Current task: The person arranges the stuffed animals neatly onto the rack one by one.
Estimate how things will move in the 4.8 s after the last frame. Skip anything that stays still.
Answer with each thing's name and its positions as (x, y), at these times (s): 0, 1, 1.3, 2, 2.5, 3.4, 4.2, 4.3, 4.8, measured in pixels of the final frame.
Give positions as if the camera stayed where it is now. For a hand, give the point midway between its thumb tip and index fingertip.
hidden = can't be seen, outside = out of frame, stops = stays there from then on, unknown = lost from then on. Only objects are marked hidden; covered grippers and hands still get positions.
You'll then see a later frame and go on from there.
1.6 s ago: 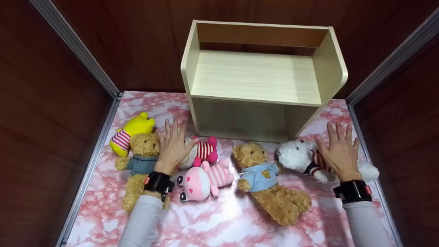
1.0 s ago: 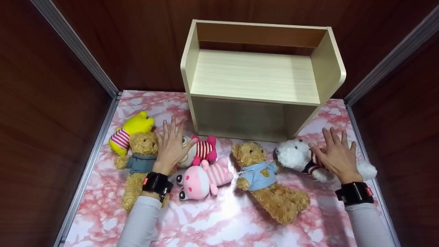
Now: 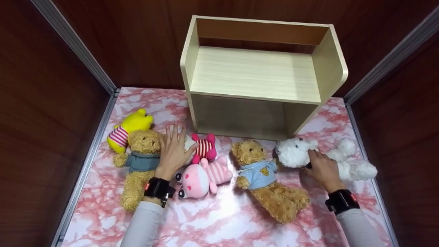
white teddy bear in striped sweater: (317, 160) (286, 147) (269, 146) (248, 150) (246, 153) (241, 154) (264, 126) (265, 122) (264, 113)
left hand: (195, 133) (234, 134) (245, 132) (238, 128) (232, 126) (233, 118) (238, 142) (241, 147) (245, 157)
right hand: (311, 159) (294, 143) (276, 142) (249, 153) (265, 146) (250, 149) (277, 126) (277, 121) (275, 104)

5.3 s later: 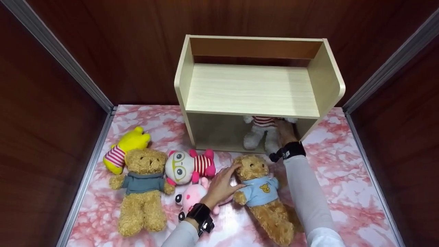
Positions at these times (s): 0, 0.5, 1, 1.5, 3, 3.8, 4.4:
white teddy bear in striped sweater: (263, 127) (264, 127) (267, 129) (274, 134) stops
brown teddy bear in light blue shirt: (261, 193) (261, 193) (261, 193) (261, 193) (255, 195) (262, 176) (248, 164)
left hand: (247, 173) (246, 172) (246, 172) (246, 171) (242, 168) (237, 161) (243, 163)
right hand: (276, 114) (277, 118) (280, 124) (282, 135) (270, 182) (279, 164) (268, 154)

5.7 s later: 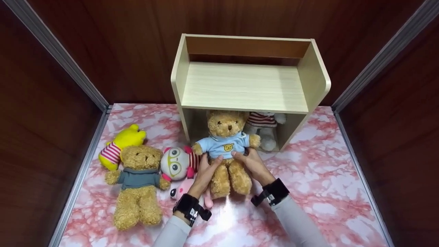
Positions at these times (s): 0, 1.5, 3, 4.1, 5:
brown teddy bear in light blue shirt: (227, 149) (228, 120) (232, 121) stops
left hand: (219, 150) (221, 155) (235, 144) (179, 138) (141, 149)
right hand: (237, 146) (242, 115) (239, 138) (258, 142) (264, 141)

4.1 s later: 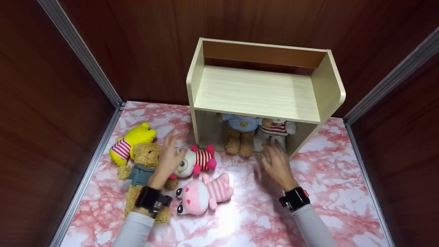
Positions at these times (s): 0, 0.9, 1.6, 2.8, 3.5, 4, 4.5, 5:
brown teddy bear in dark teal sweater: (145, 180) (149, 181) (149, 182) (176, 161) (214, 166) (221, 166) (227, 158) (235, 151)
left hand: (188, 139) (151, 148) (147, 148) (166, 129) (207, 133) (216, 129) (217, 131) (207, 149)
right hand: (266, 148) (273, 148) (276, 148) (267, 149) (231, 161) (231, 164) (237, 156) (246, 151)

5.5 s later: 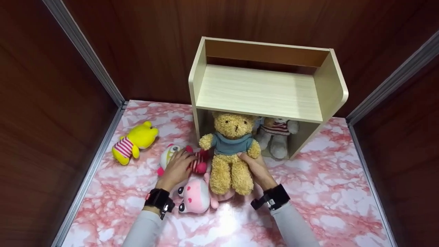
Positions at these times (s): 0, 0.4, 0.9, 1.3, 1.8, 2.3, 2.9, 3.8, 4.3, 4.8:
brown teddy bear in dark teal sweater: (232, 148) (226, 144) (219, 145) (215, 144) (218, 142) (226, 135) (222, 127) (222, 130) (221, 126) (221, 126)
left hand: (199, 160) (213, 146) (219, 138) (215, 137) (218, 136) (226, 131) (223, 125) (235, 140) (232, 133) (230, 134)
right hand: (243, 147) (237, 143) (231, 149) (244, 141) (247, 146) (244, 145) (241, 143) stops

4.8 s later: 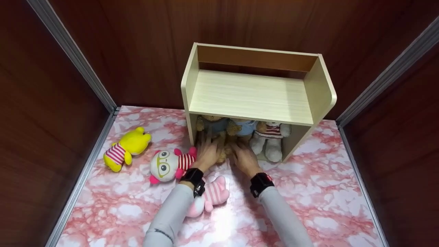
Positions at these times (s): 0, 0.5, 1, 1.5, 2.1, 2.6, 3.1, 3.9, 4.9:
pink frog plush: (206, 196) (206, 196) (206, 196) (206, 196) (206, 196) (200, 198) (216, 188) (233, 152) (239, 159)
left hand: (224, 138) (216, 144) (209, 153) (209, 165) (197, 164) (195, 165) (192, 156) (206, 145) (228, 144)
right hand: (234, 145) (245, 145) (253, 148) (254, 154) (235, 163) (217, 180) (237, 171) (260, 151) (258, 156)

